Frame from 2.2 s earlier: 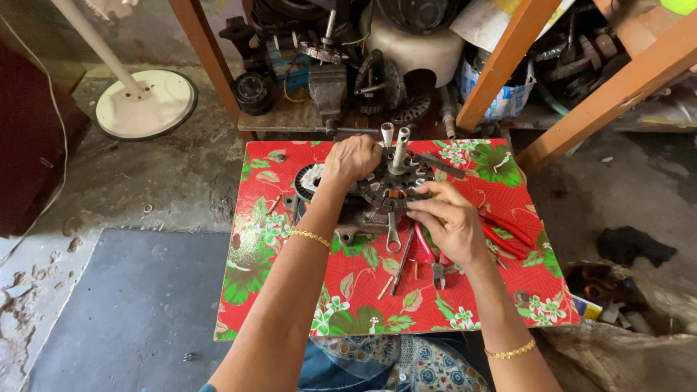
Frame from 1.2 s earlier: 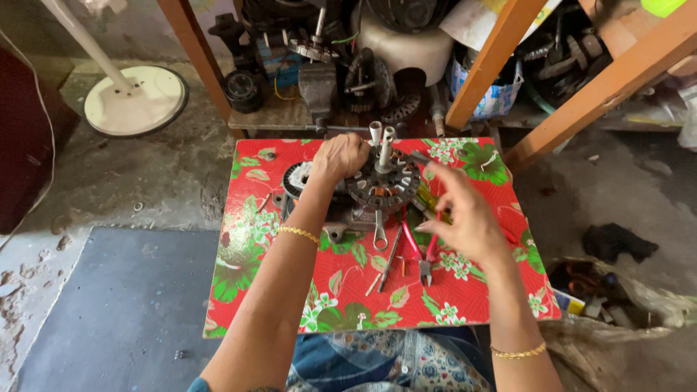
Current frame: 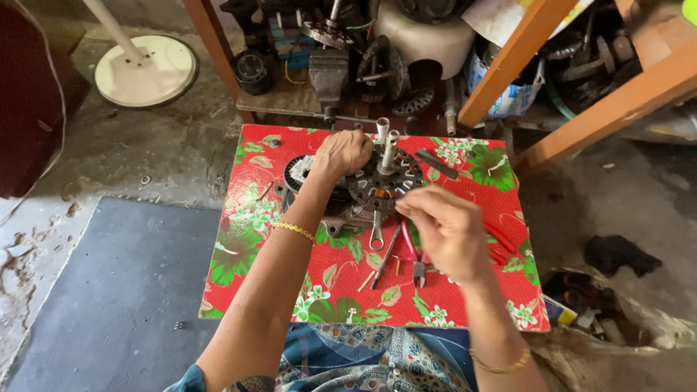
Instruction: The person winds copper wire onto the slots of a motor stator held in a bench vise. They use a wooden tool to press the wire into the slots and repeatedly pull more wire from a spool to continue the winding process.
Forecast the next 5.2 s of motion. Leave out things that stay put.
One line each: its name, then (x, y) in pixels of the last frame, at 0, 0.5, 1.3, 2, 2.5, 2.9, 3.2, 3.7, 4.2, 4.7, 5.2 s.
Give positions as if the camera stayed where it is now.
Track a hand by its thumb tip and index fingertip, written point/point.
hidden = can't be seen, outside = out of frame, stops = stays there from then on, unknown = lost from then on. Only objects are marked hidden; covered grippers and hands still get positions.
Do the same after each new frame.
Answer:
black spool of copper wire: (302, 174) (302, 174) (302, 174) (302, 174) (302, 174) (302, 174) (302, 174) (318, 183) (347, 187) (375, 198) (373, 203)
thin copper wire strand: (396, 204) (384, 201) (406, 217) (414, 205) (383, 211) (395, 189) (387, 210) (419, 240) (421, 205) (363, 237) (361, 247)
left hand: (370, 139)/(358, 146) (370, 140)/(358, 146) (371, 139)/(357, 147) (372, 140)/(358, 149) (369, 138)/(364, 139) (367, 129)/(365, 129) (351, 160)/(334, 140) (320, 198)/(318, 148) (329, 211)/(303, 151) (328, 210)/(337, 168) (315, 197)/(350, 186)
right hand: (406, 212)/(403, 205) (392, 210)/(387, 199) (407, 225)/(422, 241) (423, 208)/(424, 181) (392, 215)/(389, 210) (404, 207)/(402, 185) (395, 214)/(386, 206) (429, 239)/(429, 242) (415, 229)/(423, 182) (364, 239)/(361, 224) (355, 257)/(353, 213)

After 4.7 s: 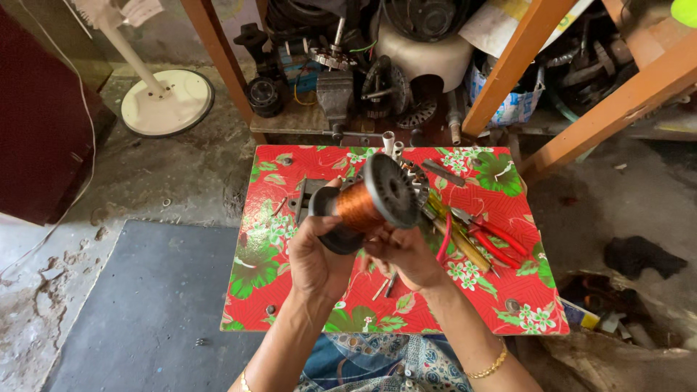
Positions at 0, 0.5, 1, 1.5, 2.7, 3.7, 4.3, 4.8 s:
black spool of copper wire: (365, 204) (366, 209) (335, 205) (370, 233) (322, 205) (325, 243) (318, 207) (318, 200)
thin copper wire strand: (367, 246) (364, 255) (367, 272) (357, 290) (363, 270) (401, 190) (409, 222) (402, 237)
left hand: (329, 219)/(338, 180) (317, 208)/(350, 196) (321, 210)/(303, 182) (353, 265)/(344, 199) (304, 229)/(277, 186) (304, 236)/(326, 196) (330, 226)/(324, 176) (331, 168)/(319, 161)
right hand: (367, 248)/(365, 234) (358, 265)/(355, 223) (378, 281)/(376, 281) (380, 291)/(370, 293) (369, 287)/(373, 288) (404, 192)/(404, 191) (411, 222)/(415, 223) (401, 238)/(407, 237)

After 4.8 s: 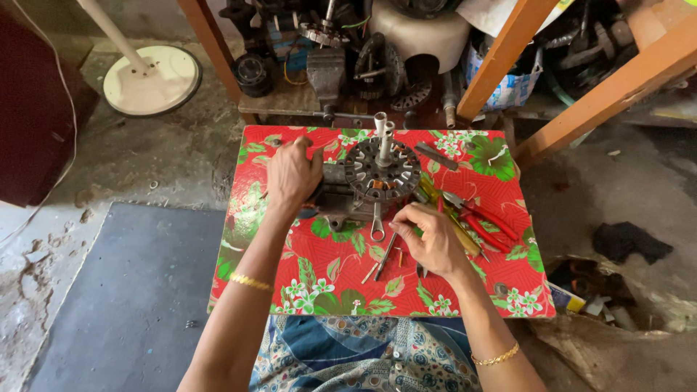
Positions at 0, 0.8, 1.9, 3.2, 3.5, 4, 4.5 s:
black spool of copper wire: (307, 185) (298, 172) stops
thin copper wire strand: (392, 223) (392, 227) (388, 212) (357, 262) (423, 204) (410, 196) (371, 210)
left hand: (321, 152)/(309, 145) (374, 142)/(369, 135) (369, 142)/(363, 139) stops
right hand: (391, 224)/(397, 224) (390, 233)/(393, 231) (393, 211)/(397, 214) (361, 273)/(370, 249) (416, 213)/(418, 192) (420, 195)/(412, 194) (378, 224)/(372, 213)

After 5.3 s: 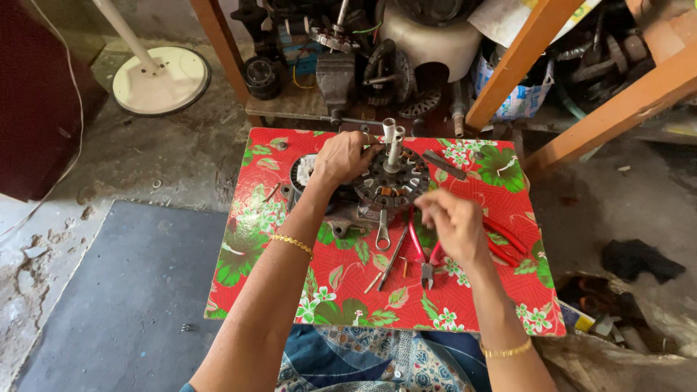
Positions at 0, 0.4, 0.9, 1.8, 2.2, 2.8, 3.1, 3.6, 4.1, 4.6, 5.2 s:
thin copper wire strand: (415, 203) (371, 248) (406, 204) (394, 222) (354, 239) (388, 202) (410, 213) (370, 228) (384, 207) (418, 209) (390, 241)
right hand: (427, 202)/(418, 201) (381, 248)/(376, 245) (403, 226)/(409, 178) (405, 222)/(401, 220) (365, 253)/(362, 241) (397, 201)/(395, 197) (421, 207)/(417, 208) (376, 241)/(376, 228) (388, 213)/(386, 206) (423, 216)/(421, 217) (390, 250)/(394, 252)

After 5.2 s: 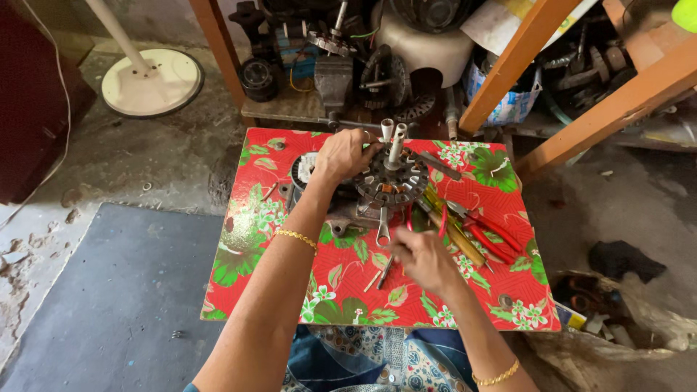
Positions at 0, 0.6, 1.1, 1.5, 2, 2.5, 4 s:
thin copper wire strand: (391, 236) (408, 202) (419, 190) (411, 203) (396, 209) (388, 199) (398, 190)
right hand: (391, 245)/(394, 247) (405, 224)/(413, 176) (426, 188)/(421, 183) (418, 204)/(415, 206) (396, 225)/(407, 194) (394, 202)/(393, 198) (399, 219)/(403, 184)

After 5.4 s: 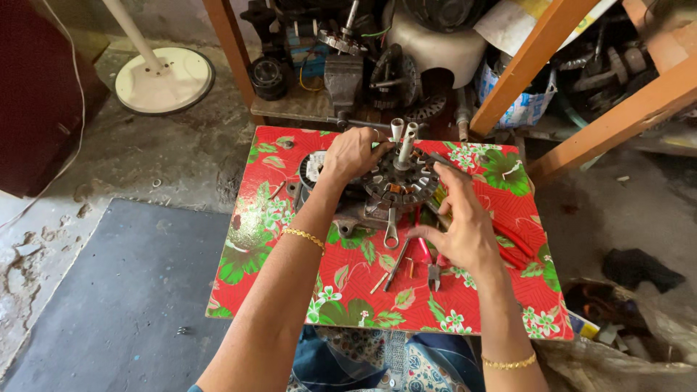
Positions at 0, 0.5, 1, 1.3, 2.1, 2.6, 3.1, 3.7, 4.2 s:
thin copper wire strand: (420, 204) (429, 187) (422, 202) (387, 233) (425, 185) (417, 218) (407, 221) (410, 193) (423, 197)
right hand: (408, 229)/(433, 170) (434, 191)/(429, 185) (434, 203)/(426, 205) (401, 235)/(396, 231) (434, 187)/(428, 182) (422, 215)/(440, 221) (412, 230)/(427, 244) (416, 223)/(413, 190) (436, 192)/(429, 192)

